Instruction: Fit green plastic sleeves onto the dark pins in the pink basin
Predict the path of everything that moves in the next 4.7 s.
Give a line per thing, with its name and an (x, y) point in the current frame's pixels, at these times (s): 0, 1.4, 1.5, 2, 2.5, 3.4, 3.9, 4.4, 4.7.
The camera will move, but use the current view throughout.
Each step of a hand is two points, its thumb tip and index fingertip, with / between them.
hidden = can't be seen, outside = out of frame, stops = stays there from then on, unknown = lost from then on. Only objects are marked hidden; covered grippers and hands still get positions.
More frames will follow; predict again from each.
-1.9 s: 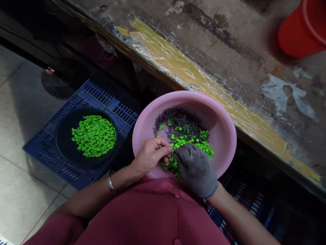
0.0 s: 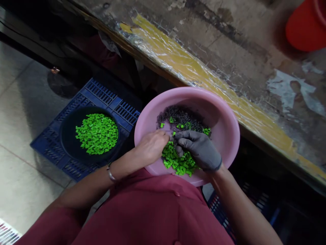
left hand: (163, 143)/(168, 146) (171, 143)/(169, 141) (171, 145)/(169, 141) (170, 144)/(168, 143) (171, 143)/(169, 142) (171, 144)/(169, 142) (171, 143)/(168, 141) (173, 146)/(172, 139) (172, 148)/(173, 140)
right hand: (177, 139)/(175, 139) (175, 145)/(172, 145) (175, 145)/(172, 144) (173, 148)/(172, 140) (169, 149)/(175, 143) (174, 145)/(173, 142) (172, 144)/(176, 141) (177, 136)/(178, 151) (176, 135)/(177, 151)

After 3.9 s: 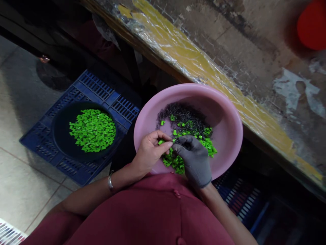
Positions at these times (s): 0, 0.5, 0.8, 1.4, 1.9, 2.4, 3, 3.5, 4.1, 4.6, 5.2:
green plastic sleeve: (160, 142) (163, 141) (164, 141) (162, 144) (161, 141) (162, 140) (162, 141) (161, 143) (165, 144) (171, 151) (173, 147)
dark metal pin: (173, 144) (176, 142) (175, 142) (175, 144) (174, 141) (174, 143) (176, 142) (174, 144) (180, 143) (180, 145) (175, 146)
right hand: (174, 144)/(178, 141) (179, 136)/(180, 152) (179, 135)/(179, 152) (176, 137)/(177, 152) (175, 142)/(174, 149) (176, 145)/(175, 149) (179, 143)/(179, 154) (173, 148)/(172, 151) (186, 143)/(183, 140) (183, 146)/(181, 144) (179, 149)/(176, 148)

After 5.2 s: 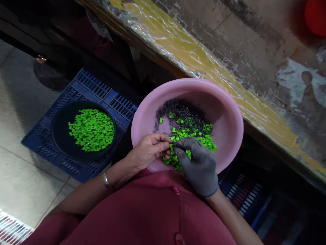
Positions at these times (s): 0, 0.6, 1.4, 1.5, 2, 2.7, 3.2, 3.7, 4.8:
green plastic sleeve: (171, 145) (172, 147) (170, 147) (169, 147) (173, 149) (171, 150) (176, 170) hidden hidden
dark metal pin: (173, 144) (174, 147) (173, 144) (172, 144) (175, 147) (174, 151) (177, 166) hidden hidden
left hand: (172, 144)/(170, 143) (173, 146)/(171, 146) (171, 144)/(170, 145) (171, 144)/(170, 146) (172, 148)/(171, 148) (171, 148)/(169, 149) (173, 165)/(176, 172) (95, 144)/(96, 141) (160, 144)/(161, 148)
right hand: (177, 147)/(173, 146) (176, 150)/(173, 153) (179, 149)/(174, 148) (178, 149)/(173, 148) (179, 148)/(175, 149) (178, 151)/(175, 153) (175, 169)/(175, 162) (166, 140)/(165, 143) (181, 141)/(178, 139)

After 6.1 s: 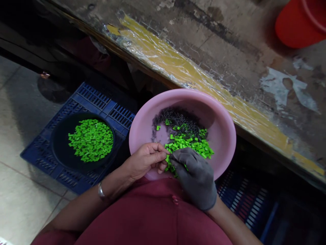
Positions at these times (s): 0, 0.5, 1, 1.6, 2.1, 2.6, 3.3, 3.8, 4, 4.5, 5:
green plastic sleeve: (168, 157) (170, 156) (166, 152) (174, 170) hidden hidden hidden hidden hidden hidden hidden
dark metal pin: (171, 156) (172, 154) (169, 154) (175, 167) hidden hidden hidden hidden hidden hidden hidden
green plastic sleeve: hidden hidden hidden hidden hidden hidden hidden (168, 147) (167, 150) (164, 153) (164, 154)
dark metal pin: hidden hidden hidden hidden hidden hidden (172, 147) (176, 148) (179, 150) (171, 152) (167, 154)
left hand: (169, 154)/(167, 155) (170, 155)/(170, 155) (167, 152)/(163, 156) (171, 168)/(173, 172) (95, 156)/(95, 155) (159, 152)/(160, 154) (160, 149)/(162, 149) (168, 151)/(170, 146) (168, 154)/(168, 147) (165, 156)/(163, 151) (165, 154)/(165, 153)
right hand: (174, 159)/(170, 159) (174, 157)/(170, 159) (175, 158)/(167, 155) (173, 168)/(176, 168) (162, 146)/(159, 146) (168, 140)/(167, 141) (176, 148)/(172, 149) (180, 150)/(175, 147) (182, 151)/(178, 151) (175, 154)/(171, 154) (171, 157)/(168, 157)

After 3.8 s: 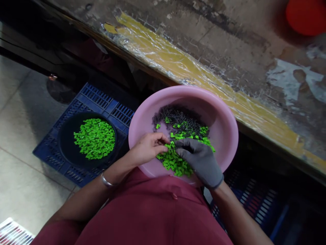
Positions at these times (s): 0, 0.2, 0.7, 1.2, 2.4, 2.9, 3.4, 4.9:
green plastic sleeve: (167, 145) (165, 148) (162, 151) (162, 152) hidden hidden hidden hidden
dark metal pin: (175, 146) (177, 148) (168, 150) (165, 152) hidden hidden hidden hidden
left hand: (167, 149)/(169, 145) (166, 152)/(167, 145) (162, 154)/(161, 149) (162, 152)/(163, 151) (99, 155)/(101, 152) (157, 160)/(160, 158) (156, 157)/(158, 159) unknown
right hand: (178, 149)/(174, 145) (180, 149)/(177, 149) (173, 153)/(169, 152) (168, 155)/(166, 155) (160, 146)/(163, 147) (154, 140)/(156, 141) (159, 138)/(161, 138) (171, 143)/(170, 142)

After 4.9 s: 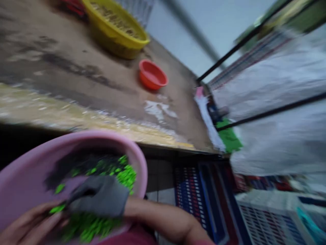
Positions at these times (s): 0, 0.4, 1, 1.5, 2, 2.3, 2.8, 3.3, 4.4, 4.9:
green plastic sleeve: hidden (78, 208) (73, 217) (69, 217) (70, 217) (75, 212) (59, 212) (61, 212) hidden hidden
dark metal pin: (66, 205) (87, 203) (78, 215) (73, 216) (72, 219) (80, 211) (64, 210) (68, 210) hidden hidden
right hand: (75, 203)/(75, 202) (86, 207)/(82, 209) (87, 213)/(79, 221) (82, 214)/(72, 219) (76, 221)/(70, 226) (83, 209)/(84, 219) (73, 210)/(62, 212) (76, 211)/(75, 213) (66, 208)/(70, 210) (70, 195)/(72, 193)

